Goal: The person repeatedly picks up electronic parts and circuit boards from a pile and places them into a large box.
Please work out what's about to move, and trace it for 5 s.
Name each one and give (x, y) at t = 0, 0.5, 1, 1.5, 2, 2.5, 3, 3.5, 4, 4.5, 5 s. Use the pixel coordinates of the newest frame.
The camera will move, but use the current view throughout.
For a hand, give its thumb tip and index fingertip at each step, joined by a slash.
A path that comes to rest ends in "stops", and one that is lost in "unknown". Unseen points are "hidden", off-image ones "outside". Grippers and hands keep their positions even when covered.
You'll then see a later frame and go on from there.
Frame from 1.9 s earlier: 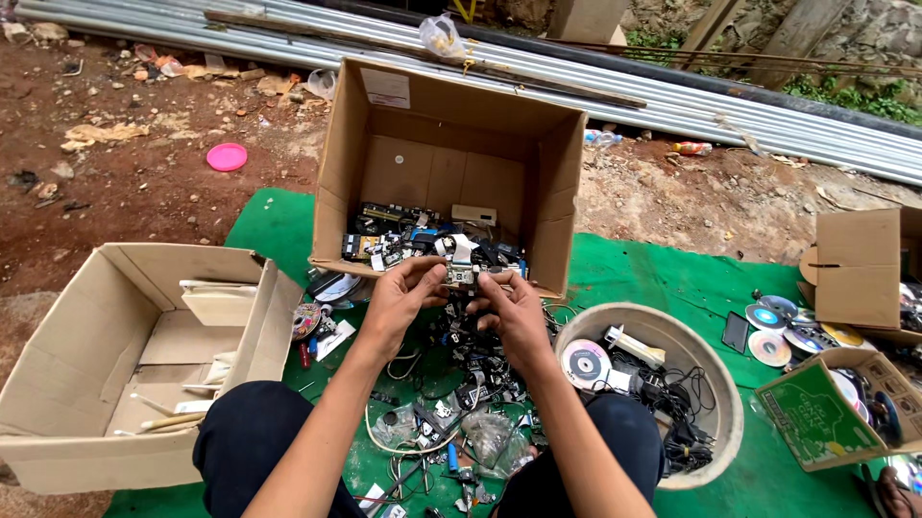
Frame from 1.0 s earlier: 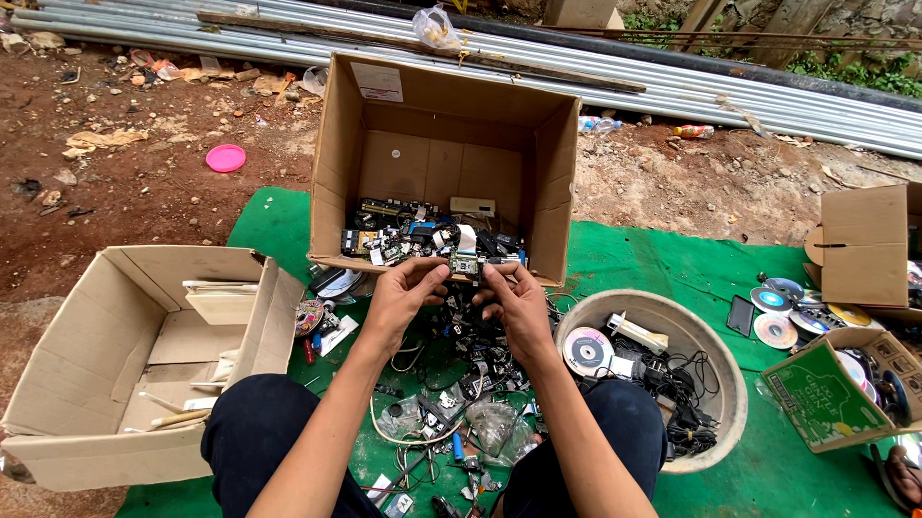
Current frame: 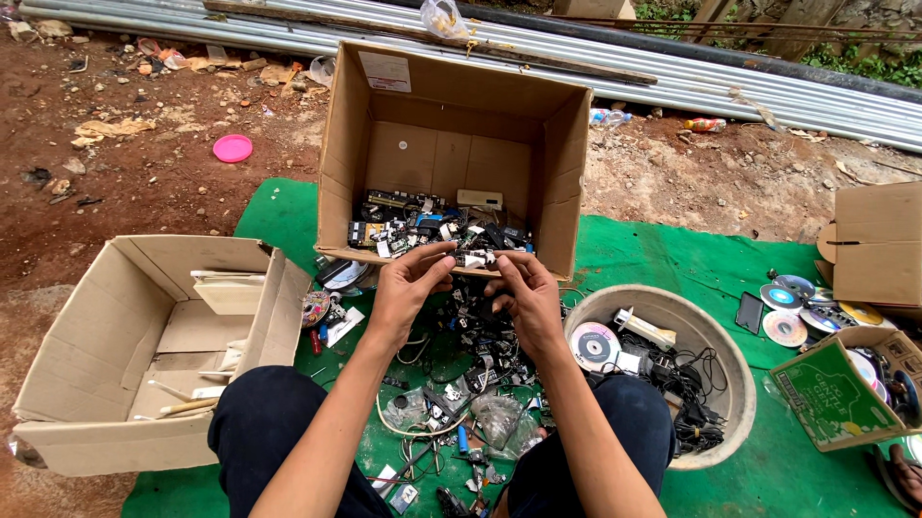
small circuit board with white ribbon cable: (474, 259) (474, 258) (473, 259) (466, 257) (455, 242) (435, 254) hidden hidden hidden hidden hidden
small green circuit board with metal socket: hidden hidden hidden hidden hidden hidden hidden hidden (460, 322) (458, 272) (472, 230)
left hand: (453, 257)/(453, 241) (451, 258)/(453, 242) (453, 256)/(452, 241) (447, 253)/(444, 239) (419, 252)/(425, 239) (354, 253)/(354, 235) (352, 242)/(353, 230) (360, 246)/(360, 237) (360, 238)/(365, 230) (394, 249)/(393, 242) (451, 229)/(450, 227)
right hand: (501, 261)/(496, 255) (502, 262)/(501, 252) (501, 261)/(502, 251) (491, 267)/(495, 249) (479, 238)/(474, 235) (444, 252)/(447, 251) (457, 306)/(457, 309) (452, 319)/(456, 322) (453, 322)/(455, 321) (467, 273)/(471, 281) (492, 240)/(489, 237)

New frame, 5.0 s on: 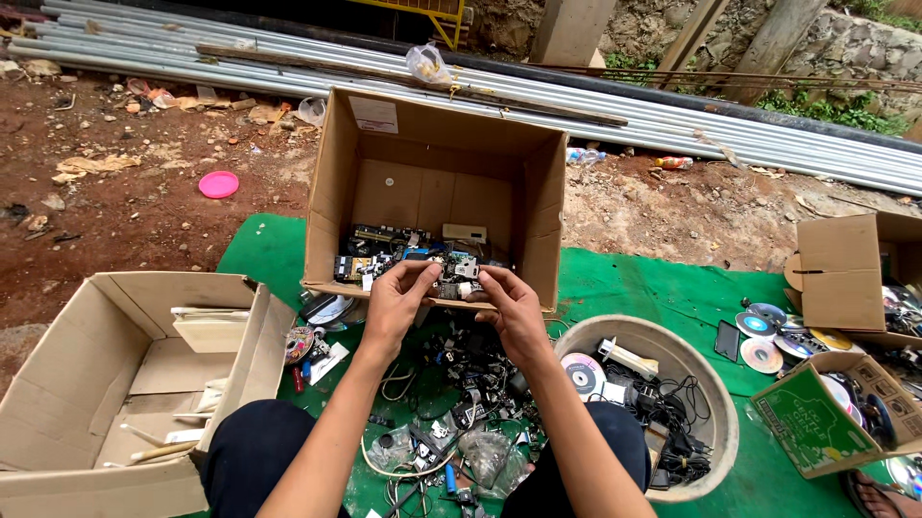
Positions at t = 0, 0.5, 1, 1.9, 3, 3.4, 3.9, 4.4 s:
small green circuit board with metal socket: (460, 266) (461, 270) (461, 272) (461, 271) (459, 277) (458, 278) (443, 273) (456, 289)
left hand: (439, 265)/(439, 263) (441, 272)/(441, 266) (440, 274)/(440, 266) (439, 273)/(442, 263) (438, 274)/(436, 255) (438, 275)/(435, 256) (377, 274)/(362, 245) (329, 277)/(321, 254)
right hand: (479, 276)/(476, 272) (486, 279)/(481, 270) (486, 281)/(482, 271) (487, 280)/(482, 266) (483, 286)/(487, 266) (485, 284)/(485, 267) (455, 265)/(458, 256) (453, 277)/(454, 274)

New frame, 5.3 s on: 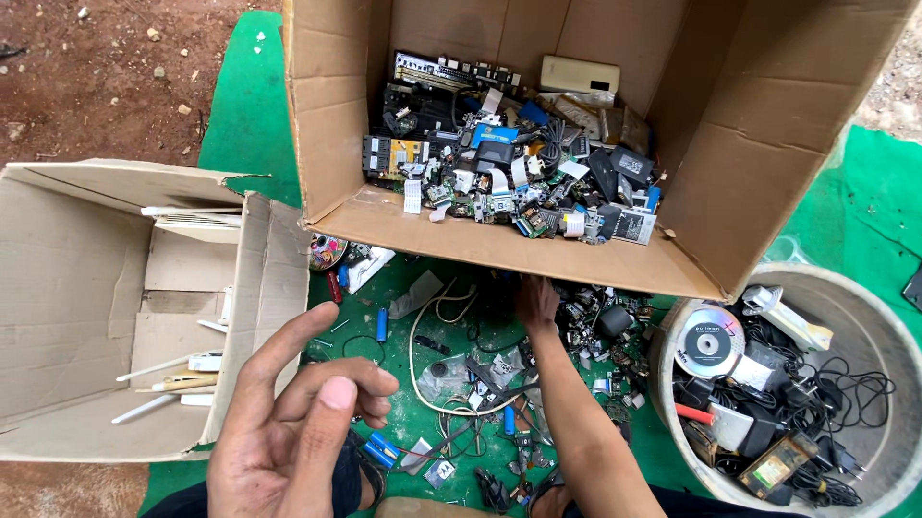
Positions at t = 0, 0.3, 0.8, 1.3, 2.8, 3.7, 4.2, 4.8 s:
circuit board with blue connector and ribbon cable: hidden hidden (509, 309) (604, 412) (630, 435) (640, 455) (642, 486) (644, 497)
left hand: (336, 384)/(323, 314) (339, 390)/(328, 312) (407, 441)/(402, 348) (566, 408)/(554, 349) (589, 461)/(585, 413) (586, 482)/(596, 437) (589, 512)/(588, 424) (593, 515)/(596, 436)
right hand: (511, 284)/(524, 263) (509, 288)/(518, 267) (513, 324)/(520, 299) (624, 448)/(621, 384) (679, 430)/(661, 380) (686, 442)/(676, 397) (690, 484)/(694, 424) (685, 498)/(696, 431)

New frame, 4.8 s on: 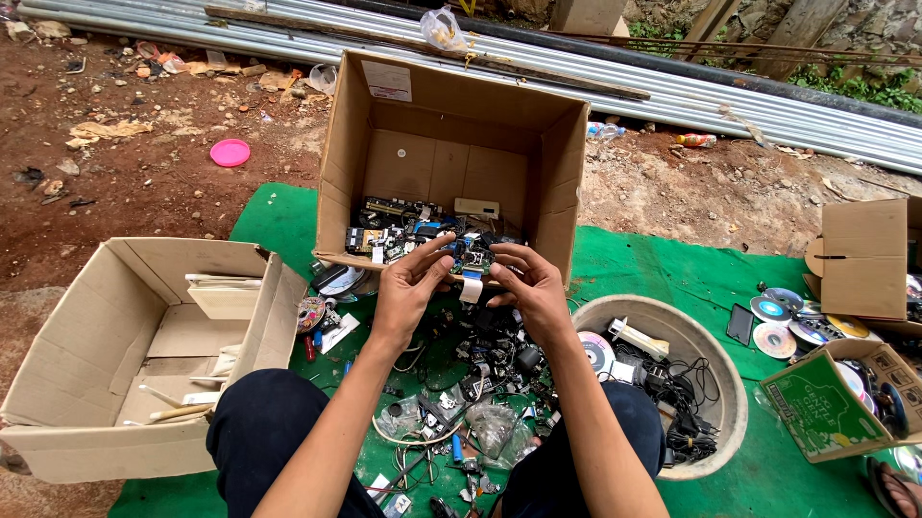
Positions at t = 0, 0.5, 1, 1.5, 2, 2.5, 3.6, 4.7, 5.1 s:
circuit board with blue connector and ribbon cable: (471, 256) (469, 261) (481, 238) (480, 249) hidden hidden hidden hidden hidden
small circuit board with silver metal ports: hidden hidden hidden hidden hidden (460, 340) (475, 258) stops
left hand: (452, 259)/(450, 234) (449, 258)/(449, 240) (406, 259)/(406, 245) (372, 254)/(370, 246) (366, 255)/(365, 252) (385, 247)/(384, 242) (457, 253)/(459, 247) stops
right hand: (492, 267)/(493, 245) (487, 276)/(490, 246) (492, 233)/(494, 236) (494, 248)/(497, 242) (463, 351)/(470, 336) (457, 337)/(466, 338) (495, 261)/(493, 252) stops

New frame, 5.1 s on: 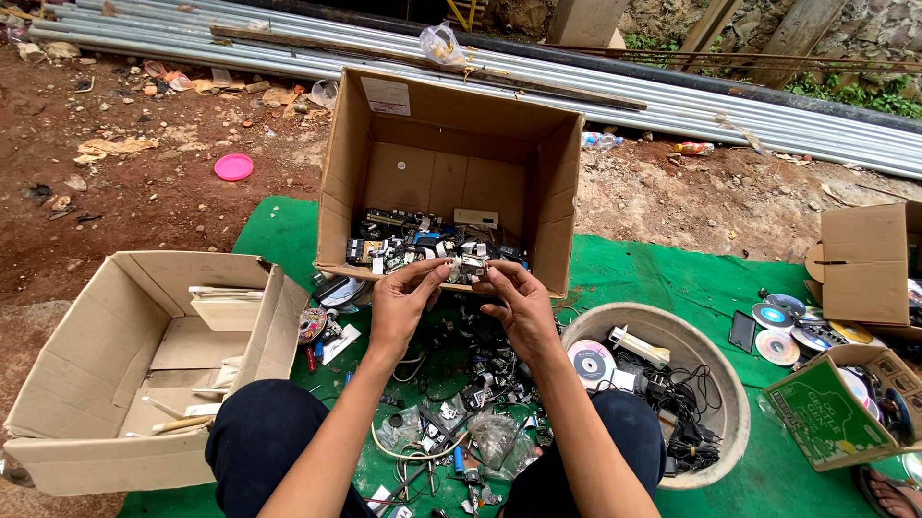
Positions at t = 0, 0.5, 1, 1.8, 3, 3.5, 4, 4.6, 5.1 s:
small dark circuit board with gold chip: hidden hidden hidden hidden hidden hidden hidden (440, 329) (457, 244)
left hand: (447, 267)/(448, 258) (448, 268)/(445, 252) (449, 269)/(445, 247) (445, 271)/(442, 248) (353, 487)/(356, 452) unknown
right hand: (493, 273)/(488, 265) (492, 276)/(493, 263) (493, 277)/(495, 262) (493, 270)/(496, 259) (471, 324)/(474, 323) (451, 349)/(452, 339) (453, 338)/(451, 327) (445, 313)/(445, 311) (470, 232)/(470, 222)

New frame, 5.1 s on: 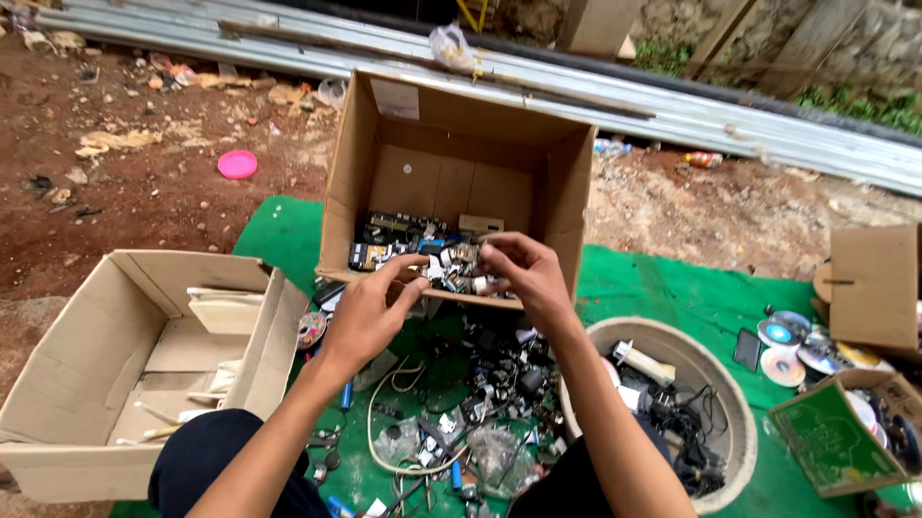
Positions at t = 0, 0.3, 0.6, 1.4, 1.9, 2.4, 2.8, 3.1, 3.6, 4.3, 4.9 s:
small dark circuit board with gold chip: (465, 260) (463, 271) (467, 273) (469, 269) (465, 269) (460, 273) (508, 285) (511, 290) (502, 277) (502, 277) hidden
left hand: (427, 289)/(431, 269) (441, 282)/(443, 257) (451, 281)/(453, 256) (452, 274)/(452, 256) (449, 274)/(446, 256) (442, 274)/(442, 258) (414, 301)/(415, 279) (374, 313)/(375, 288) (361, 330)/(368, 307) (369, 315)/(379, 297) (429, 272)/(423, 249)
right hand: (481, 253)/(481, 242) (487, 266)/(485, 254) (488, 267)/(484, 255) (490, 269)/(490, 261) (485, 277)/(486, 261) (477, 285)/(479, 263) (507, 265)/(510, 266) (516, 280)/(516, 282) (456, 361)/(463, 354) (443, 356)/(452, 345) (444, 275)/(459, 251)

